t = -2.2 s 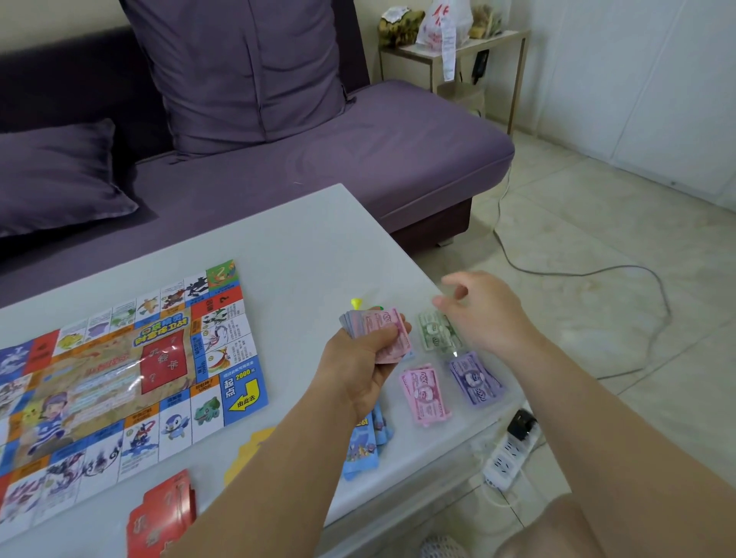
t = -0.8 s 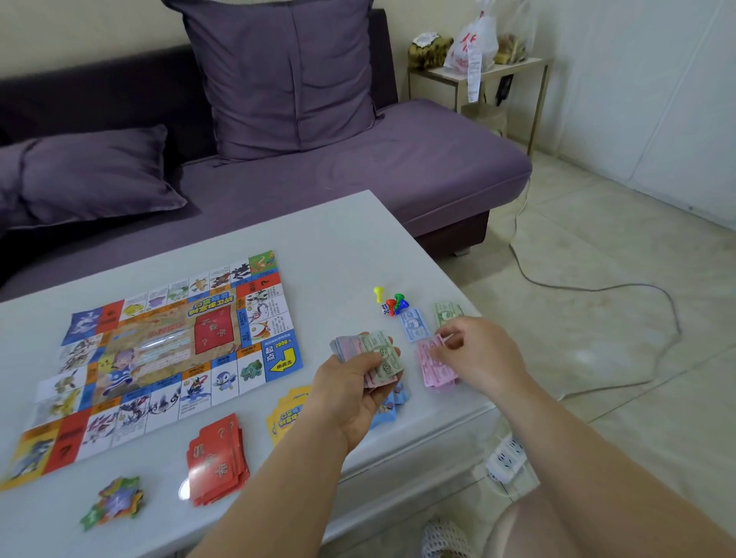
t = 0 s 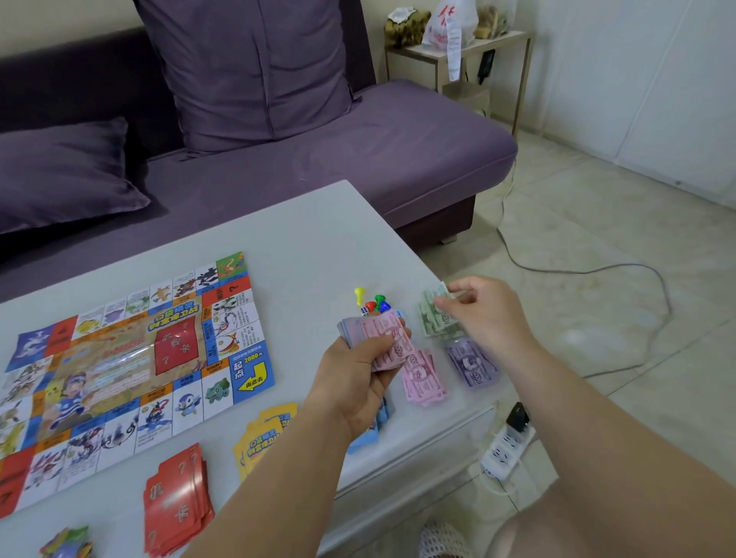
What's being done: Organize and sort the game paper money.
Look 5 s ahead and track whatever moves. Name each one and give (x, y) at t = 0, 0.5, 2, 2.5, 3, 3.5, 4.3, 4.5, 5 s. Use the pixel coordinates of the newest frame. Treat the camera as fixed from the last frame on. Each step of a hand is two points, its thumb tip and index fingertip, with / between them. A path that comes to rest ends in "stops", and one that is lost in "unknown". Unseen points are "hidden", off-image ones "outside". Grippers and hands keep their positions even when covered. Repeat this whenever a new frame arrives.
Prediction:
stack of mixed play money: (371, 338) (374, 346) (385, 359) (393, 358) (384, 359) (357, 369) (363, 350) (363, 346) (359, 338)
pink play banknote: (389, 337) (416, 334) hidden hidden hidden hidden hidden hidden hidden
purple play banknote: hidden hidden (414, 352) (431, 346) (468, 366) stops
pink play banknote: hidden hidden hidden hidden (402, 356) (421, 356) (420, 383) stops
green play banknote: hidden hidden hidden hidden hidden (371, 373) (433, 320) (432, 319) (430, 315)
blue play banknote: hidden hidden hidden hidden hidden hidden (373, 355) (373, 347) (374, 333)
left hand: (392, 337)/(395, 321) (394, 340)/(403, 332) (401, 354)/(412, 338) (410, 352)/(421, 338) (412, 350)/(409, 338) (375, 363)/(380, 342) (380, 342)/(383, 326) (383, 331)/(386, 322) (382, 320)/(380, 315)
right hand: (433, 297)/(446, 287) (400, 313)/(406, 319) (397, 339)/(408, 343) (419, 332)/(423, 342) (455, 322)/(467, 303) (403, 336)/(410, 337) (428, 293)/(425, 283) (429, 286)/(440, 272) (421, 301)/(430, 293)

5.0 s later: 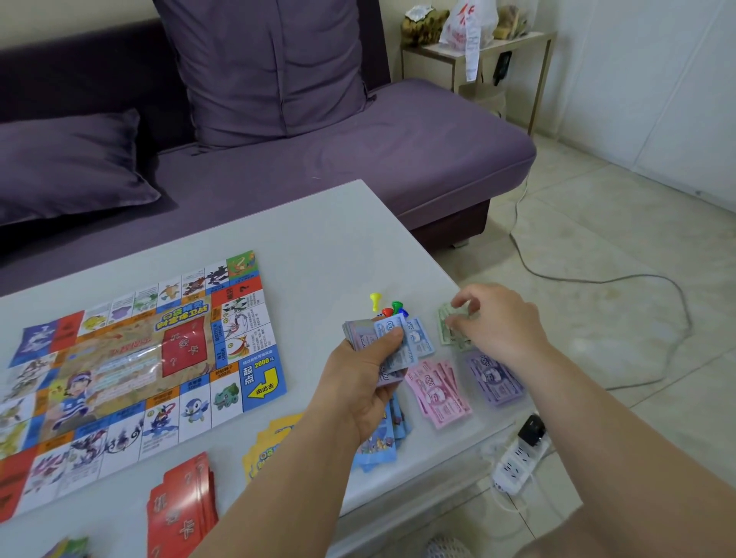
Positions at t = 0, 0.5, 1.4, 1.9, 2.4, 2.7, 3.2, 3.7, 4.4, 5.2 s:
stack of mixed play money: (378, 347) (364, 355) (374, 358) (395, 362) (407, 371) (399, 357) (397, 363) (384, 371) (414, 386) (376, 384)
blue play banknote: (394, 343) (404, 335) hidden hidden (414, 332) (414, 332) (414, 332) (414, 332) hidden hidden
purple play banknotes: hidden (373, 360) (411, 346) (444, 357) (436, 380) (432, 360) (441, 368) (501, 364) hidden hidden
pink play banknote: hidden hidden hidden hidden hidden hidden hidden (389, 368) (432, 378) (437, 395)
left hand: (403, 329)/(401, 324) (387, 331)/(394, 332) (393, 354)/(402, 340) (420, 356)/(430, 343) (427, 347)/(445, 350) (413, 355)/(432, 339) (424, 352)/(429, 337) (396, 357)/(403, 349) (437, 374)/(444, 355) (398, 370)/(399, 359)
right hand: (442, 309)/(451, 301) (396, 324)/(398, 315) (395, 330)/(407, 334) (433, 340)/(436, 340) (427, 359)/(419, 348) (430, 342)/(423, 339) (433, 348)/(439, 358) (491, 350)/(495, 336) (421, 370)/(431, 362) (390, 369)/(405, 362)

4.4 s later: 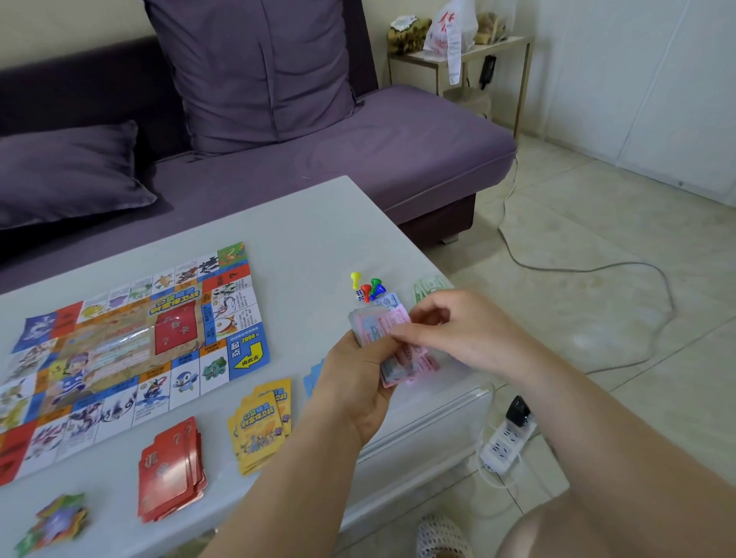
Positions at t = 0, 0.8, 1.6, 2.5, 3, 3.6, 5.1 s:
stack of mixed play money: (382, 342) (348, 343) (309, 324) (334, 339) (342, 332) (305, 331) (322, 323)
pink play banknote: (405, 343) (412, 361) (412, 361) hidden hidden hidden hidden
blue play banknote: hidden (374, 342) (387, 311) (382, 308) hidden hidden hidden
pink play banknote: hidden hidden (326, 329) (403, 343) (409, 358) stops
blue play banknote: hidden hidden hidden (343, 341) (383, 308) stops
blue play banknote: hidden hidden hidden hidden (348, 334) (315, 333) (376, 286)
left hand: (403, 330)/(409, 313) (368, 331)/(369, 320) (322, 317)/(326, 303) (347, 332)/(352, 319) (352, 324)/(361, 315) (315, 323)/(322, 313) (331, 320)/(340, 306)
right hand: (387, 326)/(399, 322) (359, 327)/(375, 323) (388, 285)/(390, 288) (390, 327)/(395, 315) (374, 296)/(379, 295) (377, 278)/(380, 272) (372, 279)/(377, 277)

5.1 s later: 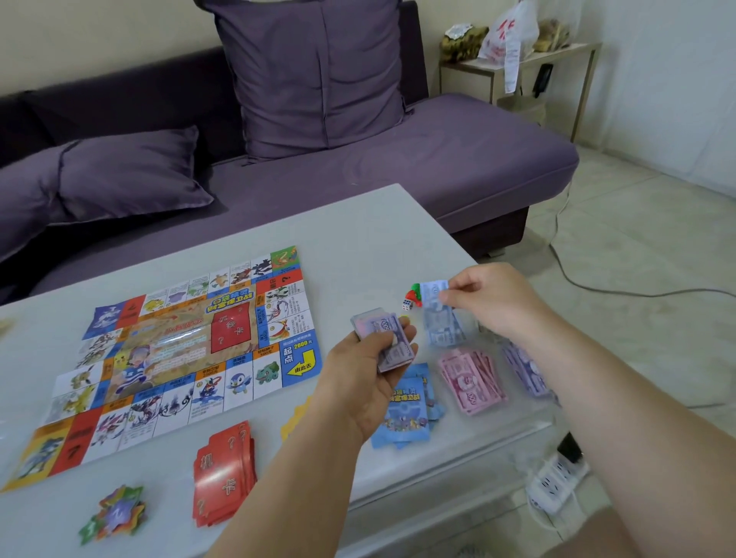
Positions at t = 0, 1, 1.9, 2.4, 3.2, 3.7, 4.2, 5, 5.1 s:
stack of mixed play money: (382, 337) (440, 351) (397, 346) (397, 343) (410, 358) (385, 347) (414, 341) (444, 354) (446, 354)
blue play banknote: (437, 301) (455, 321) hidden hidden hidden hidden hidden hidden hidden
purple play banknote: (391, 341) (534, 355) (532, 377) (532, 377) (532, 377) (532, 377) (532, 377) hidden hidden
blue play banknote: hidden (447, 356) (453, 316) (448, 337) hidden hidden hidden hidden hidden
pink play banknote: hidden hidden (396, 347) (408, 336) (472, 383) stops
blue play banknote: hidden hidden hidden hidden (433, 356) (436, 309) (438, 313) (441, 320) (441, 320)
purple play banknote: hidden hidden hidden hidden hidden (397, 350) (444, 335) (541, 350) (533, 371)
left hand: (392, 334)/(401, 321) (454, 342)/(462, 327) (411, 338)/(416, 323) (425, 326)/(426, 322) (430, 335)/(438, 331) (400, 341)/(402, 325) (431, 333)/(440, 319) (455, 329)/(467, 335) (452, 342)/(467, 338)
right hand: (435, 294)/(439, 292) (529, 338)/(530, 327) (452, 290)/(460, 291) (397, 308)/(410, 311) (420, 358)/(441, 350) (429, 304)/(442, 298) (426, 324)/(445, 333) (515, 338)/(526, 329) (519, 325)/(534, 303)

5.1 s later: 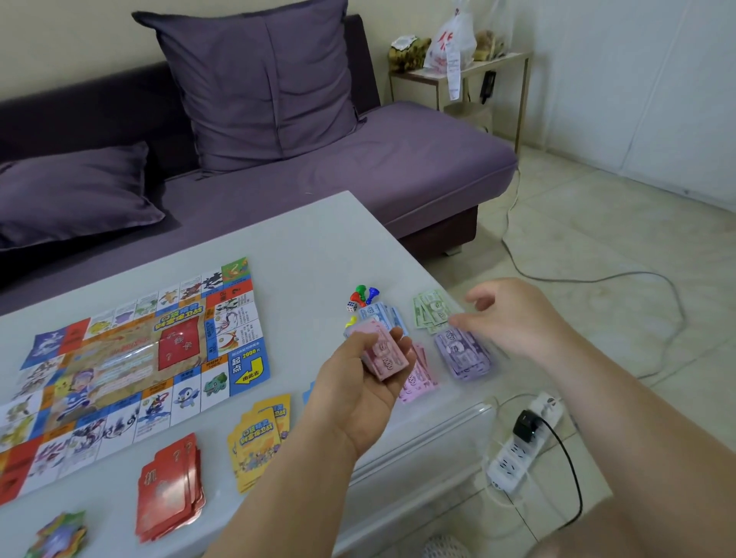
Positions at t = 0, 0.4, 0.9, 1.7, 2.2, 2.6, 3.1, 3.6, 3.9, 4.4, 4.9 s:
stack of mixed play money: (376, 349) (381, 358) (353, 363) (333, 365) (357, 344) (354, 330) (355, 327) (314, 333) (332, 334) (348, 351) (352, 341)
pink play banknote: (384, 353) (394, 359) (392, 359) (405, 371) (405, 371) (405, 371) (405, 371) (405, 371) (405, 371) hidden hidden
green play banknote: hidden hidden hidden (339, 368) (372, 341) (427, 304) hidden hidden hidden hidden hidden
pink play banknote: hidden hidden hidden hidden hidden hidden hidden (339, 333) (360, 330) (410, 378) (410, 378)
green play banknote: hidden hidden hidden hidden hidden hidden hidden (308, 328) (327, 327) (363, 349) (426, 310)
left hand: (381, 337)/(395, 331) (403, 347)/(407, 330) (375, 352)/(376, 342) (339, 353)/(347, 346) (371, 333)/(374, 321) (372, 324)/(373, 312) (361, 320)/(370, 309) (336, 327)/(333, 319) (352, 325)/(354, 315) (367, 344)/(366, 335) (365, 334)/(366, 321)
right hand: (445, 317)/(461, 295) (371, 338)/(393, 348) (363, 340)/(375, 349) (382, 341)/(399, 324) (365, 325)/(376, 330) (417, 286)/(426, 283) (355, 310)/(367, 317) (353, 274)/(375, 274) (336, 320)/(351, 327) (362, 314)/(380, 321) (411, 287)/(424, 271)

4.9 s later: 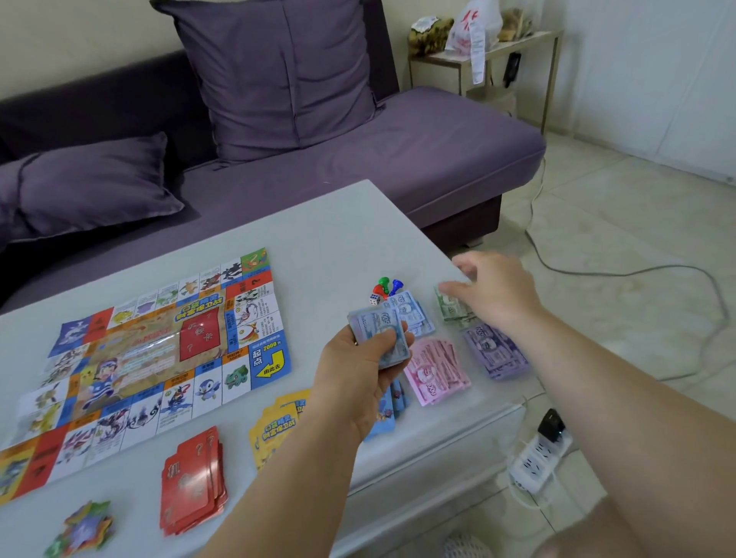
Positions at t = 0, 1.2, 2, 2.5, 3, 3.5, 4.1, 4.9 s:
stack of mixed play money: (378, 336) (346, 323) (404, 331) (425, 344) (420, 338) (387, 328) (426, 347) (390, 342)
blue play banknote: (385, 337) (392, 292) (400, 300) (406, 307) (406, 307) (406, 307) (406, 307) hidden
purple play banknotes: hidden (354, 329) (444, 325) (491, 316) (498, 355) (498, 355) hidden hidden
green play banknote: hidden hidden hidden (449, 342) (444, 325) (449, 303) (443, 296) (443, 296)
purple play banknote: hidden hidden hidden hidden (431, 354) (399, 332) (484, 318) (495, 362)
blue play banknote: hidden hidden hidden hidden hidden hidden (436, 346) (420, 326)
left hand: (391, 329)/(393, 316) (357, 310)/(360, 303) (419, 326)/(432, 308) (439, 324)/(446, 314) (440, 320)/(446, 310) (406, 319)/(410, 308) (433, 345)/(442, 320) (404, 334)/(410, 313)
right hand: (438, 280)/(452, 263) (387, 276)/(386, 281) (430, 308)/(440, 315) (479, 297)/(485, 307) (438, 329)/(458, 339) (438, 287)/(464, 268) (475, 307)/(479, 303) (409, 331)/(416, 329)

